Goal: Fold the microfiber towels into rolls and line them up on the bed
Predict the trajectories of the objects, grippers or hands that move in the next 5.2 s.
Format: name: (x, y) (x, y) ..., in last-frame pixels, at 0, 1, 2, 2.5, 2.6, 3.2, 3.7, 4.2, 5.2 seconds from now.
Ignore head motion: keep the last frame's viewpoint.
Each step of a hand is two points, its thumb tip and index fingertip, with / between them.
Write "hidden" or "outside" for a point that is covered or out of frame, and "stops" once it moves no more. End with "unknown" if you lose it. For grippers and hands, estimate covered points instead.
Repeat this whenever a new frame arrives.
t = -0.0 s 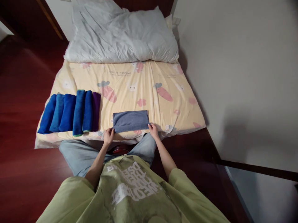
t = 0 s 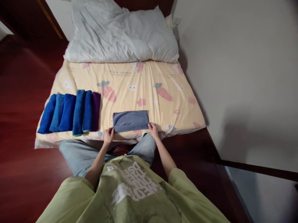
left hand: (114, 129)/(113, 129) (114, 129)/(114, 129) (115, 134)/(118, 129) (114, 126)/(113, 125) (114, 125)/(113, 125) (114, 129)/(113, 128) (115, 130)/(116, 127) (115, 131)/(118, 126) (115, 118)/(115, 117)
right hand: (148, 124)/(149, 127) (148, 124)/(148, 125) (150, 130)/(146, 126) (149, 123)/(149, 126) (149, 123)/(150, 126) (148, 124)/(149, 126) (149, 125)/(147, 123) (150, 128)/(146, 123) unknown

